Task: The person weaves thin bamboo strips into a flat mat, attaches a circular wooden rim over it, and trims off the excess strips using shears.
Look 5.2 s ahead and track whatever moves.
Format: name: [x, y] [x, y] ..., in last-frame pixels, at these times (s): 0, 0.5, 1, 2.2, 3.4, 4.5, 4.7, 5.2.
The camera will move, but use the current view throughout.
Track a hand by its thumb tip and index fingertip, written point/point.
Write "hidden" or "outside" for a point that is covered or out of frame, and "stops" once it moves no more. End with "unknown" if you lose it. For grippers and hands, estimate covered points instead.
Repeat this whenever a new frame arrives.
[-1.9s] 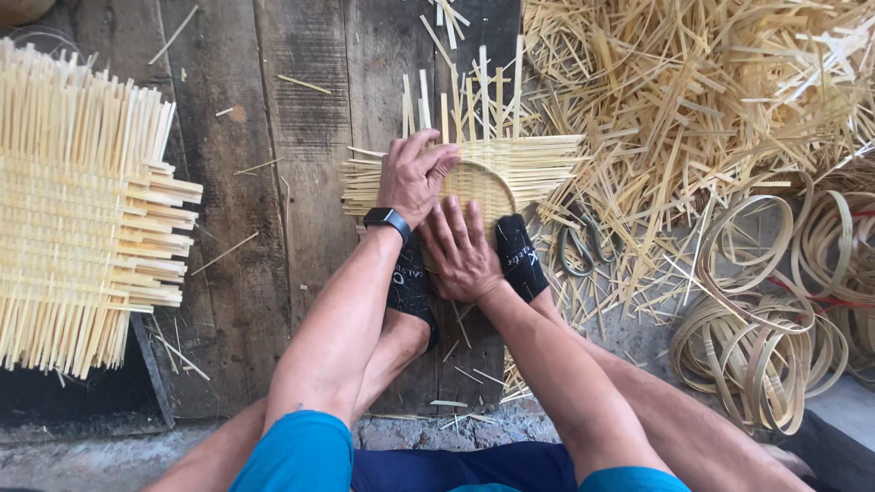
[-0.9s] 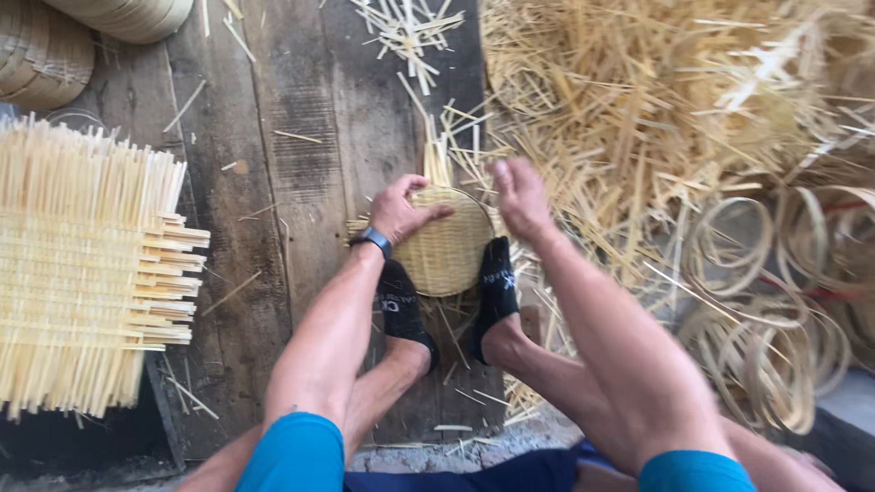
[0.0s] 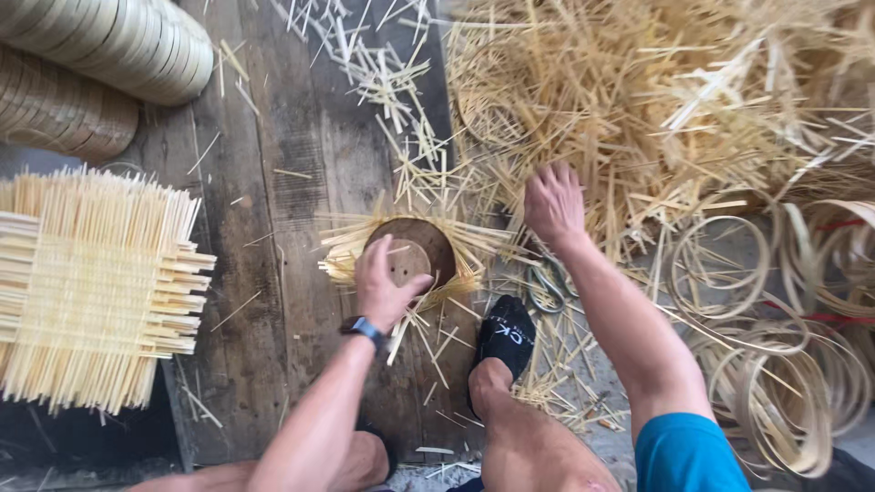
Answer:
woven bamboo mat: [407, 257] [422, 253] [425, 247] [434, 256] [436, 249] [433, 250] [430, 255] [427, 264]
circular bamboo rim: [409, 257] [423, 255] [425, 247] [434, 256] [436, 249] [433, 250] [430, 255] [427, 264]
round wooden mold with knob: [409, 257] [423, 255] [426, 247] [435, 254] [440, 248] [435, 249] [430, 254] [428, 264]
large metal shears: [545, 276] [545, 276] [545, 276] [556, 275] hidden [579, 317] [560, 322] [505, 274]
thin bamboo hoop: [492, 120] [541, 96] hidden hidden hidden hidden hidden hidden
heap of bamboo offcuts: [636, 96] [636, 96] [636, 96] [636, 96] outside [685, 92] stops
left hand: [424, 281]/[390, 241] [453, 266]/[401, 231] [447, 282]/[440, 225] [454, 282]/[435, 231] [457, 260]/[442, 223] [454, 273]/[422, 225] [450, 279]/[422, 232] [450, 281]/[424, 233]
right hand: [529, 191]/[531, 186] [553, 167]/[551, 148] [585, 294]/[591, 286] [539, 291]/[557, 281] [716, 92]/[762, 86] [563, 344]/[584, 346] [547, 340]/[571, 349] [517, 287]/[534, 283]

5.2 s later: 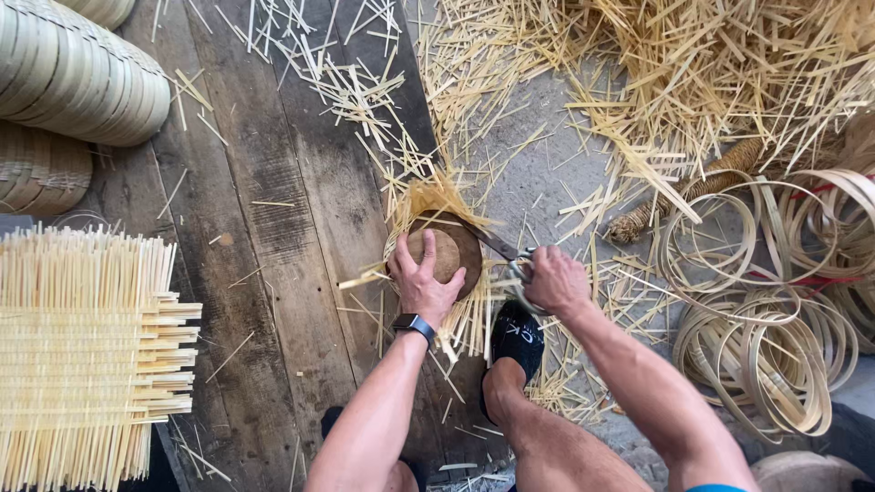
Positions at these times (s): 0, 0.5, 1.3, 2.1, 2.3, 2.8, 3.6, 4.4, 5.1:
round wooden mold with knob: [439, 256] [446, 263] [443, 255] [440, 256] [438, 255] [442, 255] [441, 264] [441, 268] [444, 273]
large metal shears: [513, 257] [529, 243] [516, 237] [513, 231] [515, 233] [523, 238] [517, 244] [508, 231] [584, 220]
left hand: [462, 270]/[432, 225] [460, 287]/[454, 233] [469, 279]/[440, 230] [477, 269]/[426, 222] [464, 277]/[435, 223] [463, 288]/[439, 230] [457, 301]/[455, 241] [451, 309]/[466, 250] [422, 236]/[399, 220]
right hand: [527, 269]/[544, 263] [548, 254]/[560, 238] [522, 256]/[538, 221] [512, 249]/[543, 219] [515, 243]/[540, 232] [539, 246]/[550, 227] [529, 240]/[539, 232] [530, 229]/[535, 224] [577, 253]/[613, 233]

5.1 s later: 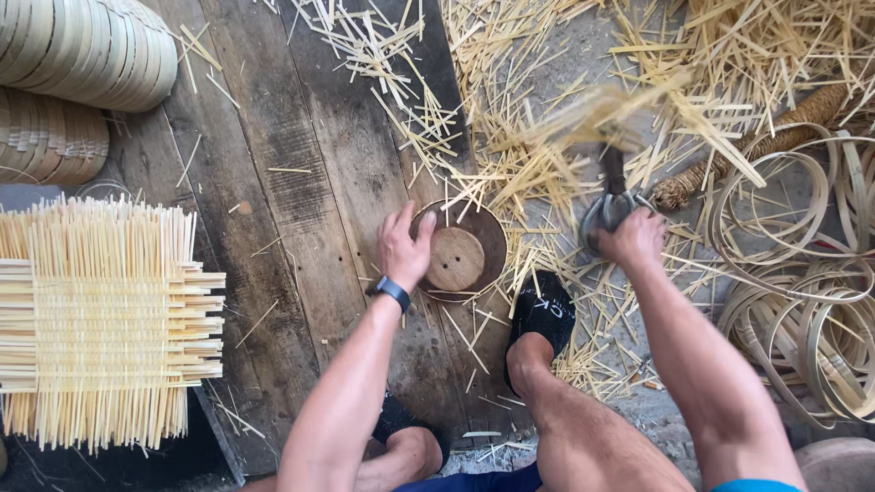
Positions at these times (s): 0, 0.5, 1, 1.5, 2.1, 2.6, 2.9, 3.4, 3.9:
woven bamboo mat: hidden hidden hidden hidden hidden hidden [431, 256] [402, 281] hidden
circular bamboo rim: [458, 251] [465, 257] [461, 254] [457, 256] [450, 264] [450, 252] [431, 256] [402, 281] hidden
round wooden mold with knob: [458, 253] [464, 262] [462, 256] [456, 256] [448, 268] [458, 260] [472, 271] [531, 262] [467, 275]
left hand: [436, 215]/[413, 197] [459, 207]/[451, 205] [415, 249]/[404, 244] [405, 253]/[405, 250] [417, 281]/[421, 285] [415, 273]/[411, 244] [379, 260]/[403, 268] [357, 274]/[357, 282] [435, 262]/[444, 263]
right hand: [603, 230]/[645, 210] [502, 237]/[506, 239] [505, 259]/[507, 260] [505, 258]/[504, 263] [490, 277]/[503, 266] [446, 272]/[499, 227] [493, 248]/[478, 247] [575, 251]/[542, 243] [512, 260]/[478, 260]

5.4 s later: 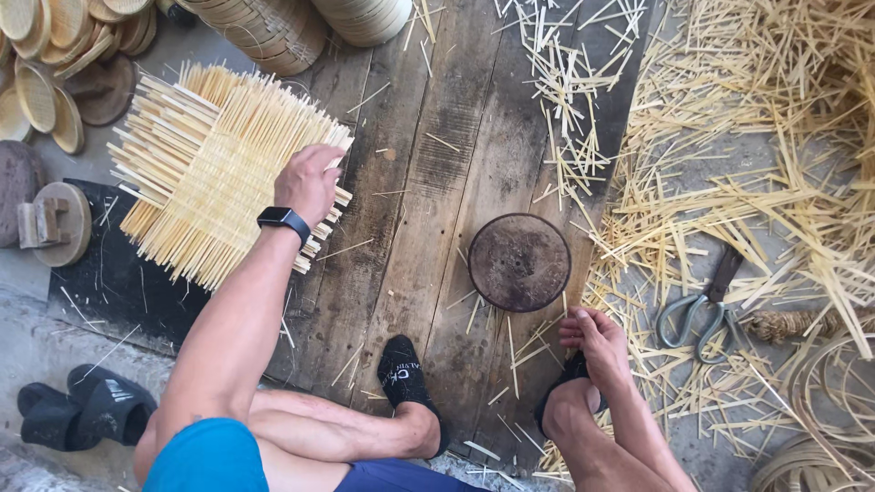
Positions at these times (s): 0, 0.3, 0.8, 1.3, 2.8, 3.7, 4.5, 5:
woven bamboo mat: [243, 178] [240, 191] [252, 169] [530, 256] [541, 245] [553, 226] [566, 284] [566, 284]
left hand: [331, 169]/[338, 158] [316, 199]/[326, 181] [285, 139]/[281, 139] [546, 342]/[569, 336] [512, 306]/[536, 263] [516, 292]/[535, 249] [612, 291]/[608, 238] [808, 442]/[836, 424]
right hand: [583, 312]/[572, 310] [599, 320]/[586, 317] [599, 320]/[587, 316] [621, 302]/[604, 298] [560, 289]/[593, 261] outside outside [864, 454]/[864, 445]

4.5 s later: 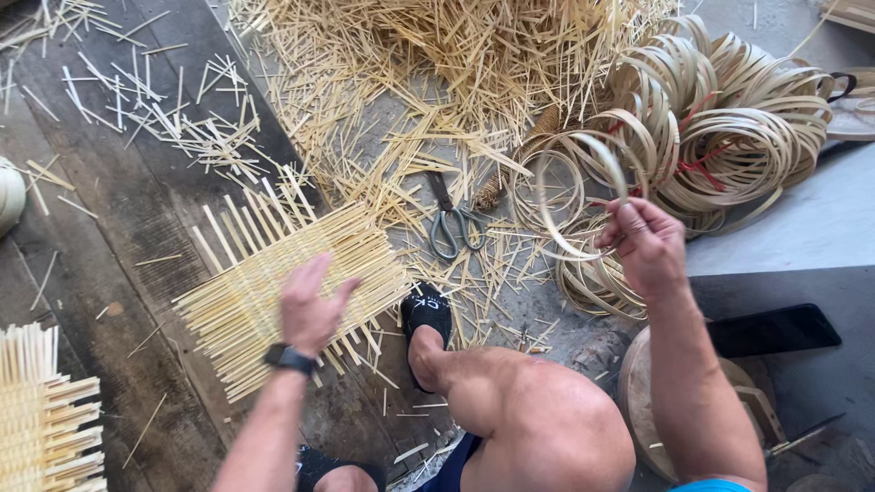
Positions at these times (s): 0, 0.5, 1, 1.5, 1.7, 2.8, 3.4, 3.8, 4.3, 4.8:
circular bamboo rim: [581, 195] [551, 228] [427, 242] [405, 364] [394, 394] [317, 294] [325, 304] [311, 303] [284, 301] [297, 292]
left hand: [361, 284]/[331, 254] [512, 262]/[514, 240] [439, 245]/[439, 235] [291, 285]/[319, 304] [256, 280]/[317, 331] [208, 280]/[236, 301] [243, 310]/[270, 320] [205, 305]/[235, 325] [176, 298]/[201, 325] [194, 295]/[209, 332]
right hand: [625, 209]/[612, 205] [539, 242]/[537, 237] [440, 264]/[441, 239] [335, 305]/[334, 295] [316, 349]/[309, 337] [354, 202]/[384, 237] [382, 213]/[407, 242] [366, 209]/[393, 242] [323, 214]/[339, 253] [334, 197]/[365, 233]

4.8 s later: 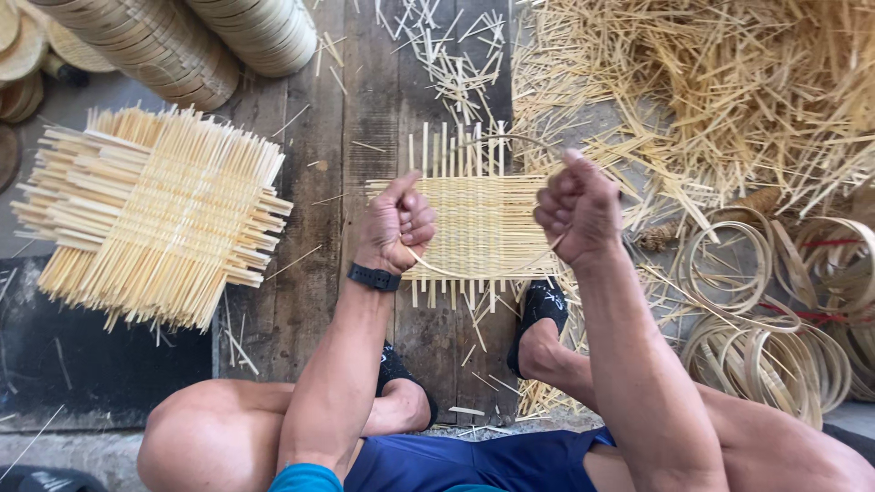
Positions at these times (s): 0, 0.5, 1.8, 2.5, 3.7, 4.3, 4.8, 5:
woven bamboo mat: [462, 227] [462, 227] [462, 227] [462, 227] [462, 227] [430, 179] [436, 177] [436, 184]
circular bamboo rim: [488, 208] [480, 243] [451, 207] [444, 224] stops
left hand: [409, 169]/[402, 202] [426, 191]/[415, 216] [397, 198]/[395, 201] [402, 229]/[395, 222] [398, 221]/[393, 226] [441, 187]/[436, 179] [446, 185]/[442, 187] [442, 179]/[441, 186]
right hand: [571, 147]/[577, 189] [540, 170]/[566, 202] [504, 192]/[504, 193] [491, 210]/[491, 203] [486, 215]/[489, 209] [428, 265]/[416, 211] [440, 223]/[440, 197] [453, 188]/[452, 186]

